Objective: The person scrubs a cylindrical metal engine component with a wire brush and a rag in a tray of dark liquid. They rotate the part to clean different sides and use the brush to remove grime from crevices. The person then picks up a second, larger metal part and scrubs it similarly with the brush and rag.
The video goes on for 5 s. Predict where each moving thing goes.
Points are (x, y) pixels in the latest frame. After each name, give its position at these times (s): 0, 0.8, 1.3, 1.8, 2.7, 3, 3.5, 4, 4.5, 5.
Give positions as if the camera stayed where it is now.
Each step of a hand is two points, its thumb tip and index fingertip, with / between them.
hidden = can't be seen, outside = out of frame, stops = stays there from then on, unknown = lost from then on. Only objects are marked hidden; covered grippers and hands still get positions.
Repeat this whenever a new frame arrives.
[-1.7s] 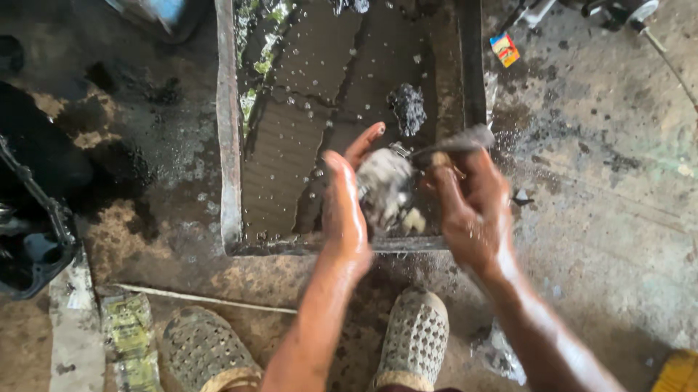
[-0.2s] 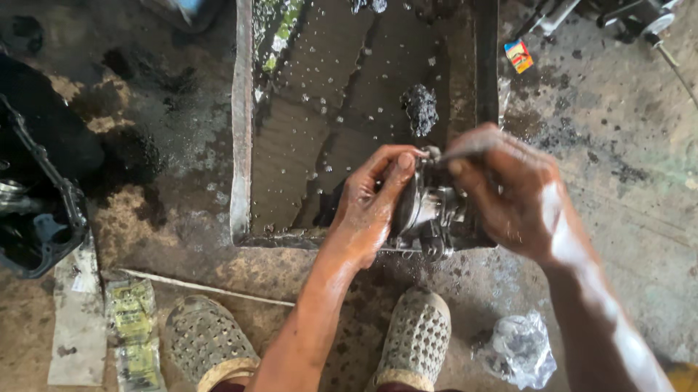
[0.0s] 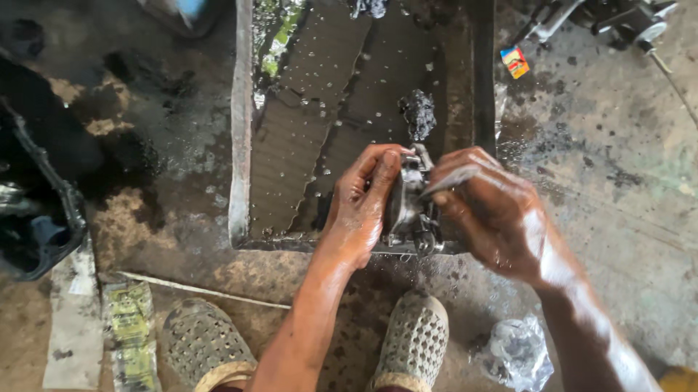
round metal engine part: (412, 203) (416, 182) (411, 185) (389, 185) (388, 190) (386, 187) (393, 199) (369, 166) (368, 176) (369, 158)
flat metal scraper blade: (449, 180) (478, 139) (453, 137) (409, 179) (401, 199) (406, 179) (411, 175) (441, 180) (447, 166) (467, 177)
left hand: (398, 158)/(412, 157) (397, 154)/(391, 146) (370, 157)/(398, 156) (355, 162)/(377, 158) (360, 164)/(379, 163) (359, 160)/(379, 159) (367, 163)/(388, 165) (319, 149)/(349, 131) (321, 160)/(342, 138) (309, 136)/(370, 126)
right hand: (448, 179)/(443, 179) (465, 155)/(448, 153) (434, 159)/(432, 158) (402, 191)/(402, 190) (396, 204)/(400, 197) (400, 195)/(400, 194) (401, 197)/(401, 193) (432, 189)/(425, 185) (428, 179)/(427, 183) (446, 187)/(442, 182)

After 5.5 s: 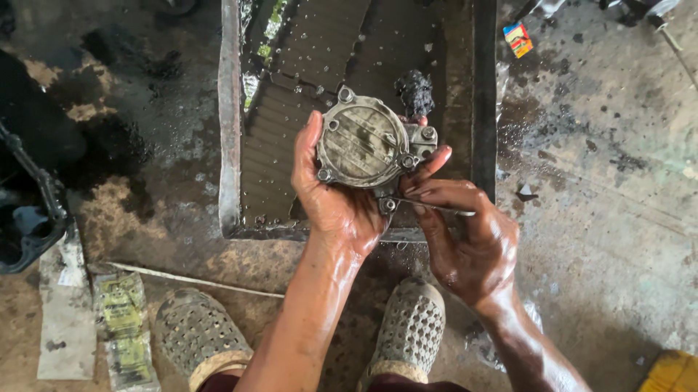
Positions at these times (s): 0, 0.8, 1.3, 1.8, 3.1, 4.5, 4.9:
round metal engine part: (365, 144) (362, 137) (326, 123) (319, 122) (334, 131) (328, 158) (335, 158)
flat metal scraper blade: (436, 206) (451, 160) (408, 185) hidden hidden hidden hidden
dark scouring rag wad: (414, 94) (414, 94) (405, 92) (353, 101) (391, 112) (325, 141) (383, 142)
left hand: (307, 115)/(381, 103) (297, 117)/(358, 102) (310, 123)/(318, 115) (315, 120)/(304, 110) (284, 108)/(324, 105) (309, 129)/(334, 125) (296, 127)/(315, 120)
right hand: (421, 205)/(433, 194) (437, 174)/(440, 165) (397, 125)/(397, 99) (371, 146)/(365, 102) (387, 134)/(387, 102) (346, 164)/(329, 141) (388, 139)/(383, 122)

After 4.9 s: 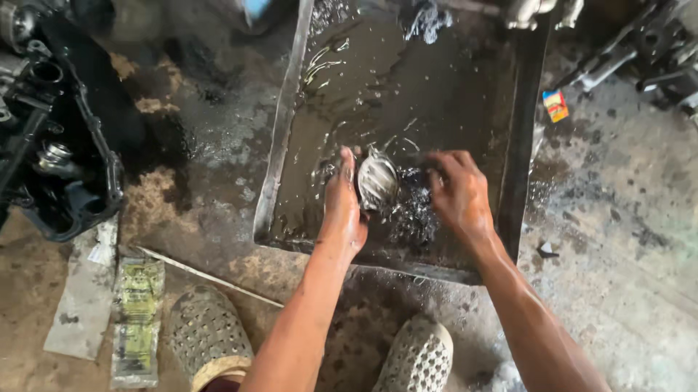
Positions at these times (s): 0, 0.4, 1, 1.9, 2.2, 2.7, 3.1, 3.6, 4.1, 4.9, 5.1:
round metal engine part: (375, 181) (365, 171) (384, 173) (396, 180) (399, 187) (404, 198) (408, 196) (403, 194) (390, 161) (394, 143) (387, 153)
dark scouring rag wad: (428, 174) (434, 149) (407, 159) (419, 174) (420, 185) (454, 216) (430, 157) (407, 167) (430, 144) (416, 138) (413, 155)
left hand: (344, 147)/(360, 142) (333, 136)/(368, 147) (371, 146)/(384, 162) (400, 156)/(403, 155) (403, 167)/(402, 161) (427, 185)/(429, 174) (435, 215)/(389, 159) (432, 212)/(372, 174) (401, 182)/(366, 119) (398, 140)/(393, 123) (391, 144)/(387, 131)
right hand: (429, 170)/(426, 154) (435, 164)/(434, 139) (409, 165)/(417, 148) (422, 174)/(425, 162) (420, 193)/(422, 180) (456, 218)/(457, 207) (447, 180)/(441, 156) (420, 177)/(416, 165) (439, 163)/(431, 138) (410, 149)/(411, 138) (402, 186)/(403, 170)

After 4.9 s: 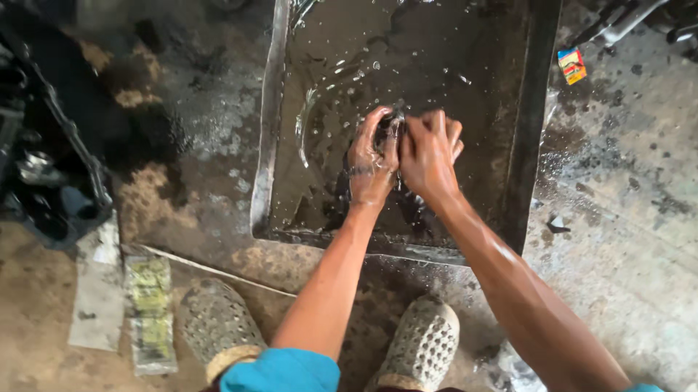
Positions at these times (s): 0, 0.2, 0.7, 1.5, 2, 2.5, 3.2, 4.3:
round metal engine part: (387, 133) (381, 143) (387, 145) (384, 162) (375, 163) (383, 165) (359, 158) (365, 151)
dark scouring rag wad: (410, 126) (407, 145) (403, 144) (438, 142) (393, 145) (441, 149) (394, 160) (389, 150)
left hand: (391, 129)/(385, 111) (384, 133)/(379, 120) (381, 129)/(386, 120) (383, 138)/(361, 111) (370, 144)/(374, 137) (361, 142)/(371, 139) (340, 133)/(358, 137) (348, 132)/(362, 138)
right hand: (404, 138)/(405, 125) (397, 178)/(398, 160) (399, 182)/(400, 161) (447, 143)/(453, 125) (402, 145)/(407, 138) (449, 162)/(452, 146) (378, 186)/(383, 149) (396, 158)/(390, 126)

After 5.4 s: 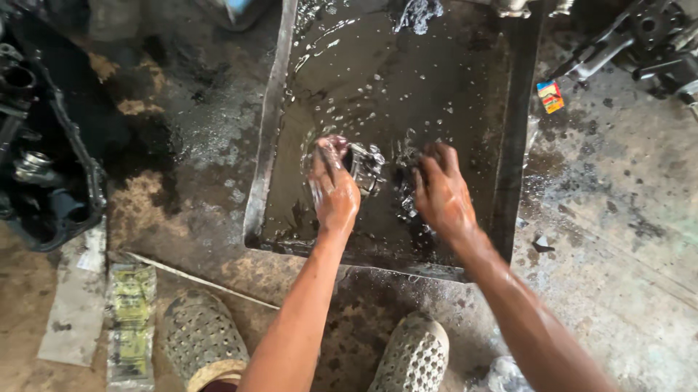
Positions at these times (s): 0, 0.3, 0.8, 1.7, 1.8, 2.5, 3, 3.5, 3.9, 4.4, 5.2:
round metal engine part: (363, 168) (372, 172) (380, 182) (386, 185) (383, 189) (413, 193) (377, 164) (370, 166) (364, 161) (375, 147) (383, 159)
dark scouring rag wad: (414, 174) (430, 159) (404, 162) (401, 147) (400, 148) (430, 144) (429, 129) (432, 160) (395, 152) (436, 133) (408, 179)
left hand: (337, 164)/(323, 139) (336, 154)/(342, 140) (347, 153)/(367, 153) (384, 155)/(379, 151) (379, 157)/(374, 152) (350, 149)/(373, 169) (395, 167)/(381, 162) (346, 146)/(375, 151) (363, 149)/(379, 152) (331, 130)/(386, 130) (349, 145)/(386, 145)
right hand: (410, 179)/(413, 159) (423, 158)/(425, 140) (398, 143)/(400, 149) (402, 158)/(397, 143) (397, 157)/(402, 145) (431, 132)/(416, 139) (442, 112)/(431, 121) (426, 168)/(424, 144) (391, 167)/(390, 145) (423, 157)/(426, 132) (416, 188)/(422, 165)

